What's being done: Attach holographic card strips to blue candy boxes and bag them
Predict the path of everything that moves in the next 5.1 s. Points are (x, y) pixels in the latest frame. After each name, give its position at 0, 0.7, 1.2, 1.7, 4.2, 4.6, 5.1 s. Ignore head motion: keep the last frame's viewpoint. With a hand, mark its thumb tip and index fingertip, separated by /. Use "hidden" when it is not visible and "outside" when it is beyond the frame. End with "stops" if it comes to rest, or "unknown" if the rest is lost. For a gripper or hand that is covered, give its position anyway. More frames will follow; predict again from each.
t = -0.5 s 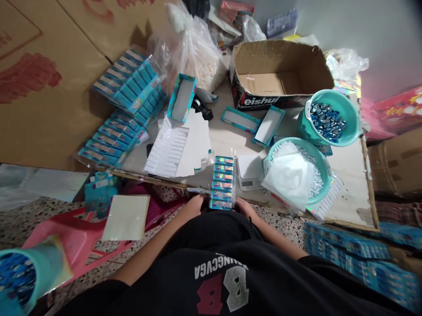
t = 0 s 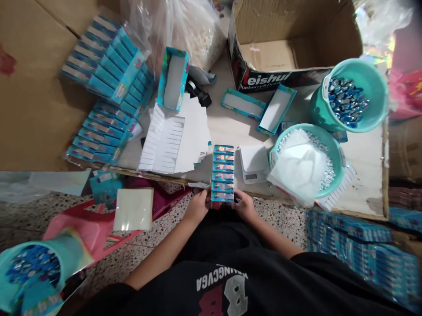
pack of blue candy boxes: (223, 174) (209, 163) (39, 138) (64, 134) stops
clear plastic bag: (223, 176) (208, 166) (39, 142) (63, 136) hidden hidden hidden
stack of clear plastic bags: (298, 171) (298, 171) (298, 171) (298, 171) (298, 171) (304, 169) (302, 179)
left hand: (213, 202)/(213, 189) (197, 200)/(189, 162) (8, 159)/(5, 138) outside (249, 177)/(240, 180) (287, 170)/(272, 174) (286, 170)/(276, 170)
right hand: (230, 202)/(227, 189) (211, 184)/(216, 163) outside/(28, 137) (20, 134)/(79, 130) (338, 193)/(342, 193) (313, 190)/(312, 195) (317, 197)/(317, 199)

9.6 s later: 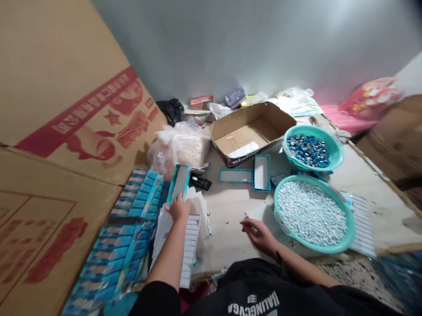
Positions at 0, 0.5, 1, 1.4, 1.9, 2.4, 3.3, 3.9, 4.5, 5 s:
shallow blue cardboard tray: (179, 184) (215, 184) (236, 173) (235, 172) (235, 179) (221, 190) stops
shallow blue cardboard tray: (236, 176) (236, 176) (236, 176) (232, 181) (227, 189) (222, 196) stops
small white digital scale: (260, 218) (260, 218) (260, 218) (260, 218) (260, 218) (260, 218) (274, 236) (254, 245) stops
left hand: (188, 198)/(183, 193) (220, 203)/(220, 199) (227, 181)/(228, 181) (224, 181)/(227, 180) (229, 191)/(231, 187) (222, 202)/(220, 196) (269, 213)/(271, 211) (266, 212)/(269, 208) (276, 210)/(274, 206) (267, 216)/(263, 216)
right hand: (245, 227)/(241, 226) (280, 227)/(275, 223) (287, 241)/(280, 236) (264, 195)/(260, 190) (241, 186)/(237, 184) (247, 199)/(249, 198) (307, 221)/(300, 219) (296, 248)/(293, 245) (291, 249)/(287, 244) (296, 254)/(297, 254)

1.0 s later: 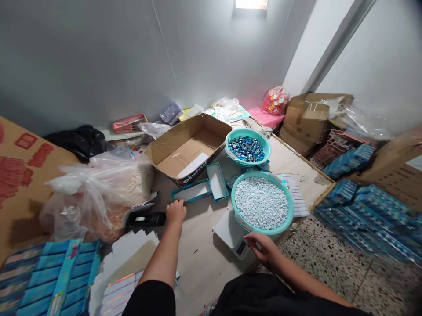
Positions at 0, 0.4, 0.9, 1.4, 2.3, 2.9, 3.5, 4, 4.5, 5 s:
shallow blue cardboard tray: (192, 191) (190, 191) (191, 198) (179, 218) stops
shallow blue cardboard tray: (195, 197) (192, 205) (187, 214) (182, 225) stops
small white digital scale: (232, 235) (232, 235) (232, 235) (232, 235) (241, 241) (226, 262) stops
left hand: (183, 206)/(184, 204) (178, 208)/(183, 203) (188, 215)/(189, 209) (182, 232)/(179, 225) (232, 220)/(234, 216) (229, 219)/(231, 214) (238, 213)/(235, 209) (231, 223)/(229, 224) (244, 203)/(240, 200) (239, 208)/(234, 208)
right hand: (249, 242)/(243, 240) (220, 206)/(215, 203) (198, 205)/(194, 204) (208, 215)/(211, 213) (259, 214)/(255, 214) (262, 240)/(260, 237) (260, 242)/(256, 239) (263, 246)/(264, 246) (322, 222)/(310, 221) (297, 165)/(291, 166)

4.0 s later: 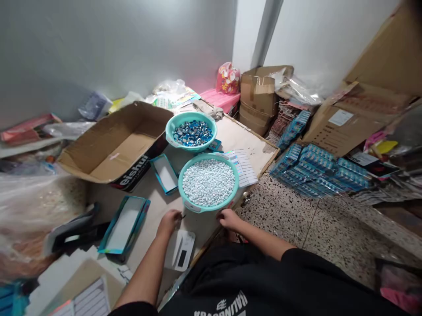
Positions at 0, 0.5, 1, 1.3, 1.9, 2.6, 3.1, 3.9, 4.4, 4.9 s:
teal basket of white candies: (208, 182) (208, 182) (207, 183) (209, 184) (197, 209) stops
small red tool: hidden (243, 200) hidden hidden hidden (238, 164) (232, 175) (237, 140) (219, 128) (219, 128)
left hand: (184, 211)/(182, 213) (185, 189)/(183, 187) (186, 195)/(183, 197) unknown
right hand: (214, 222)/(215, 222) (252, 187)/(246, 188) (233, 140)/(230, 142) (218, 151)/(218, 152) (221, 177)/(218, 179) (243, 160)/(243, 160) (236, 169)/(235, 172) (234, 134)/(236, 137) (236, 127)/(232, 125) (286, 162)/(282, 163)

